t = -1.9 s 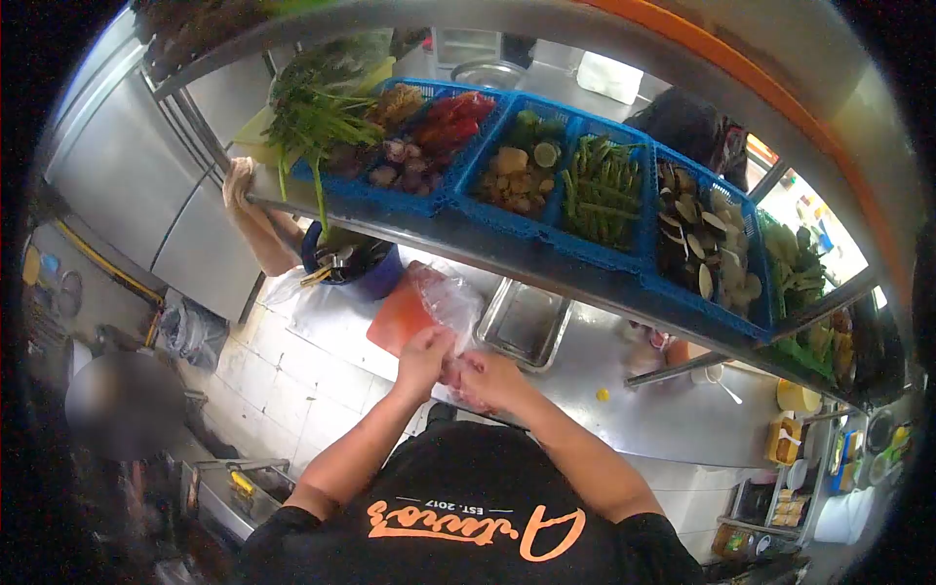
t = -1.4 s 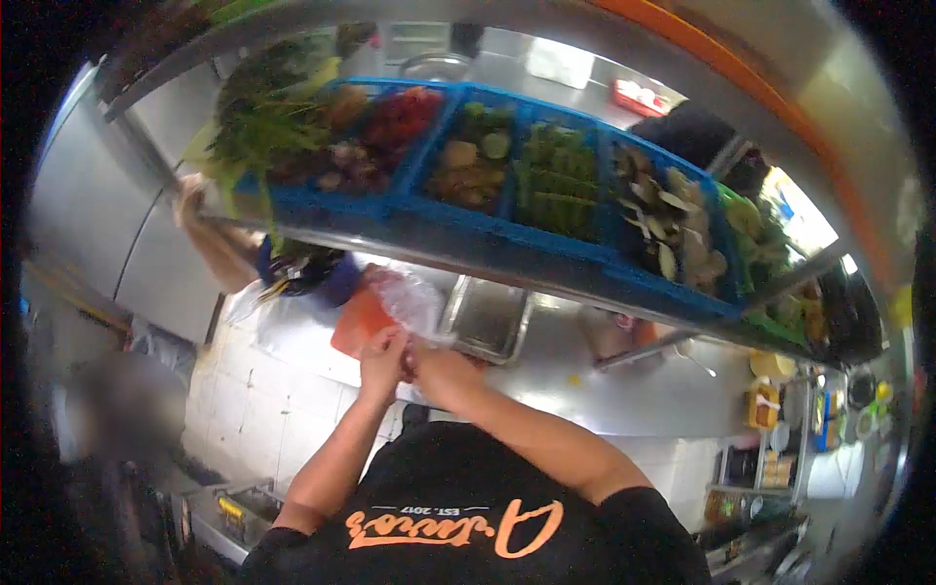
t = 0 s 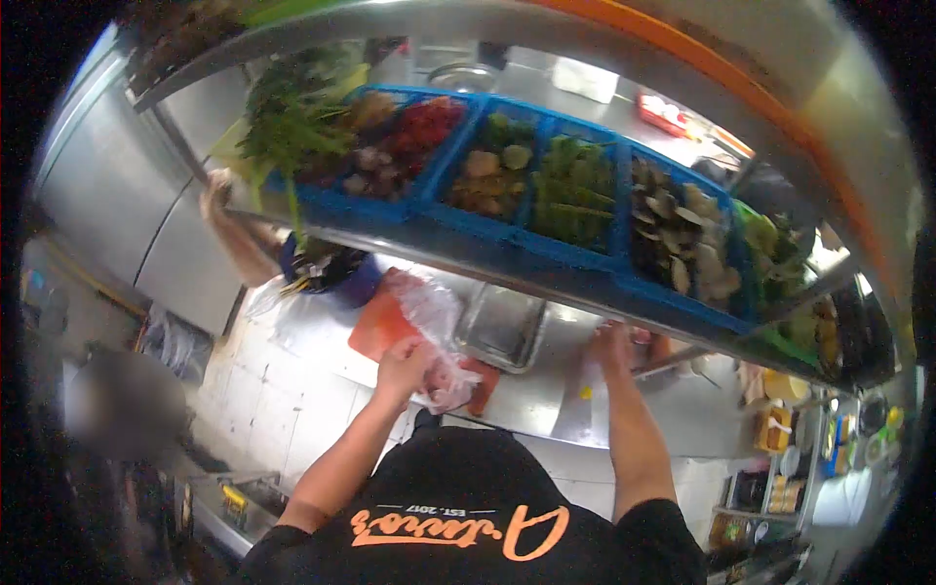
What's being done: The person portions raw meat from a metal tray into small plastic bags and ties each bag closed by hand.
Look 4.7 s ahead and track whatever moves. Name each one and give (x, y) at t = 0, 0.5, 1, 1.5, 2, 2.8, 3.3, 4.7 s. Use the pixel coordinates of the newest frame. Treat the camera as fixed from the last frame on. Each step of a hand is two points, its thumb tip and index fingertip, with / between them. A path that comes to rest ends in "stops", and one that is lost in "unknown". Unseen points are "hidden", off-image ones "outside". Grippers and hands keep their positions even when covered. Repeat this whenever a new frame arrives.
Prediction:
small clear plastic bag of raw meat: (446, 382) (447, 388) (436, 373) (448, 384) (459, 383) (439, 364) (439, 370) (419, 371)
left hand: (429, 347)/(431, 351) (450, 344)/(454, 345) (430, 342)/(434, 345) (437, 368)/(436, 359) (444, 358)/(448, 362) (423, 337)/(429, 340) (429, 336)/(432, 339) (409, 317)/(408, 319)
right hand: (596, 336)/(603, 334) (449, 381)/(450, 361) (447, 374)/(450, 366) (577, 306)/(577, 293) (603, 336)/(609, 333) (603, 337)/(611, 332) (451, 357)/(447, 334) (423, 370)/(417, 355)

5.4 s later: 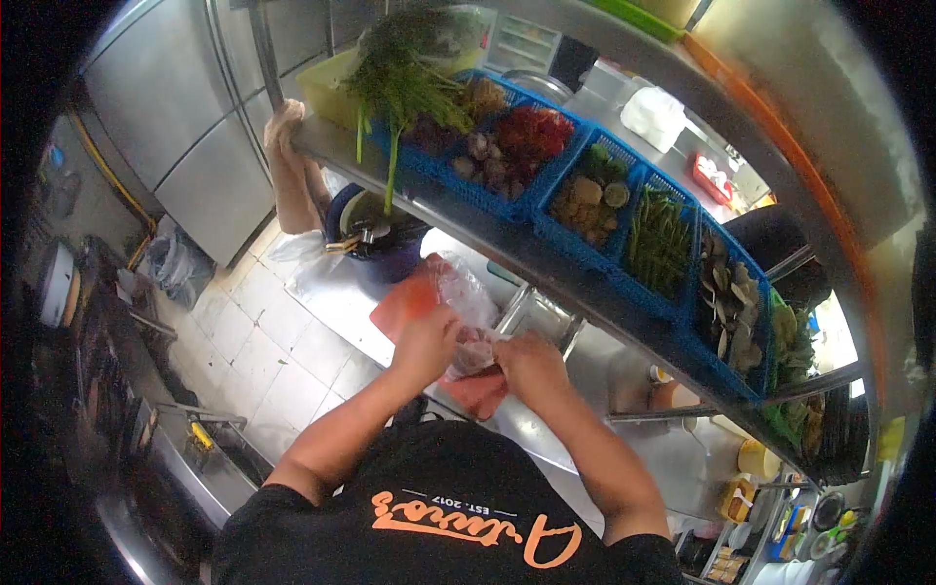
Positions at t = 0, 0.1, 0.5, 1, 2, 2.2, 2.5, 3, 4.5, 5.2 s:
small clear plastic bag of raw meat: (472, 354) (473, 359) (476, 364) (495, 397) (491, 391) stops
left hand: (456, 324)/(451, 324) (448, 319)/(445, 316) (470, 368)/(474, 334) (508, 379)/(513, 368) (496, 347)/(509, 351) (504, 351)/(516, 357) (510, 345)/(517, 351) (501, 340)/(509, 351) (508, 344)/(498, 356) (488, 318)/(489, 337)
right hand: (502, 359)/(504, 352) (503, 367)/(502, 359) (504, 379)/(503, 369) (511, 371)/(511, 365) (509, 394)/(506, 370) (510, 399)/(504, 383) (511, 397)/(510, 382) (497, 395)/(501, 382) (508, 368)/(508, 368) (513, 365)/(521, 354)

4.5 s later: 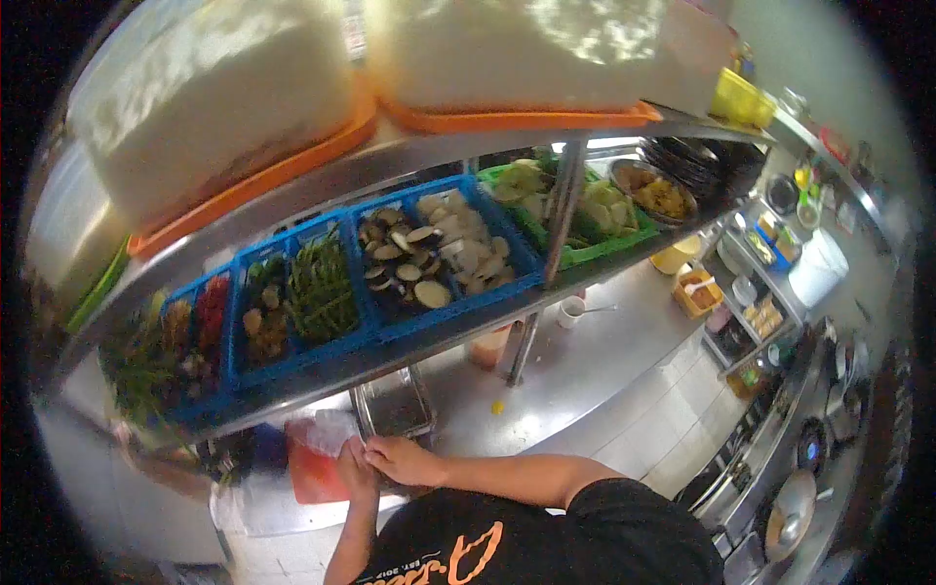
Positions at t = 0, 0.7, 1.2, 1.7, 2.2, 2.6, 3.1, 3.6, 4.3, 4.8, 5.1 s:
left hand: (355, 440)/(364, 451) (332, 436)/(347, 445) (362, 461)/(363, 452) (342, 450)/(366, 454) (367, 459)/(374, 455) (366, 460)/(373, 458) (372, 455)/(376, 449) (373, 462)/(369, 451) (377, 463)/(370, 456) (382, 466)/(372, 464) (386, 472)/(375, 469)
right hand: (369, 456)/(374, 453) (363, 453)/(365, 439) (366, 445)/(366, 436) (371, 458)/(365, 438) (373, 448)/(372, 441) (396, 453)/(396, 442) (391, 462)/(380, 461) (370, 449)/(372, 449) (378, 453)/(384, 453) (374, 458)/(383, 460) (375, 466)/(386, 465)

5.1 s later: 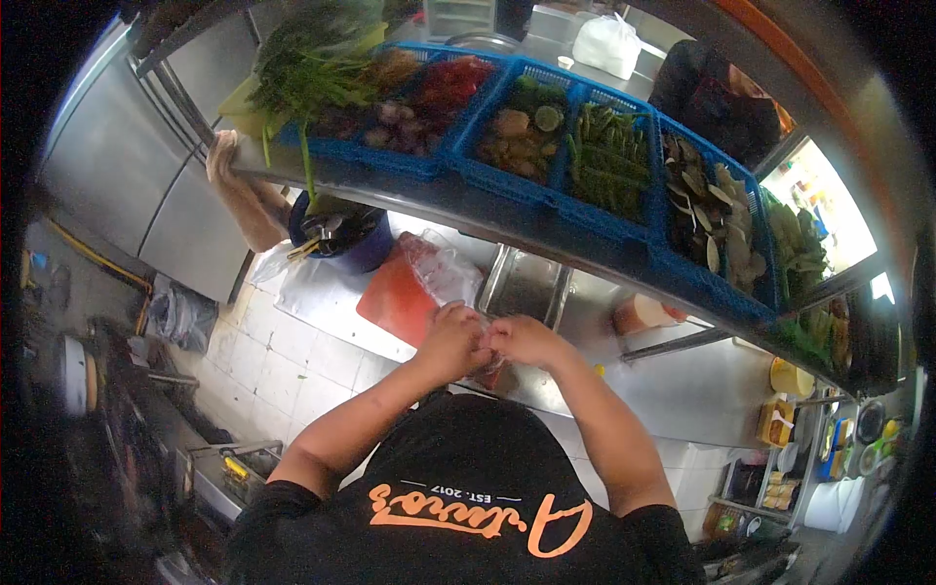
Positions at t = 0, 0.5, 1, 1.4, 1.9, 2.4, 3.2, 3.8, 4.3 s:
left hand: (486, 353)/(476, 342) (479, 343)/(473, 334) (472, 337)/(473, 329) (480, 337)/(480, 331) (480, 342)/(477, 331) (475, 332)/(476, 329) (469, 329)/(467, 335) (486, 326)/(477, 286) (480, 344)/(476, 335)
right hand: (482, 341)/(490, 346) (488, 338)/(492, 347) (486, 338)/(489, 348) (486, 333)/(492, 343) (492, 334)/(493, 341) (487, 328)/(488, 332) (470, 323)/(468, 318) (477, 338)/(476, 326) (490, 334)/(486, 331)

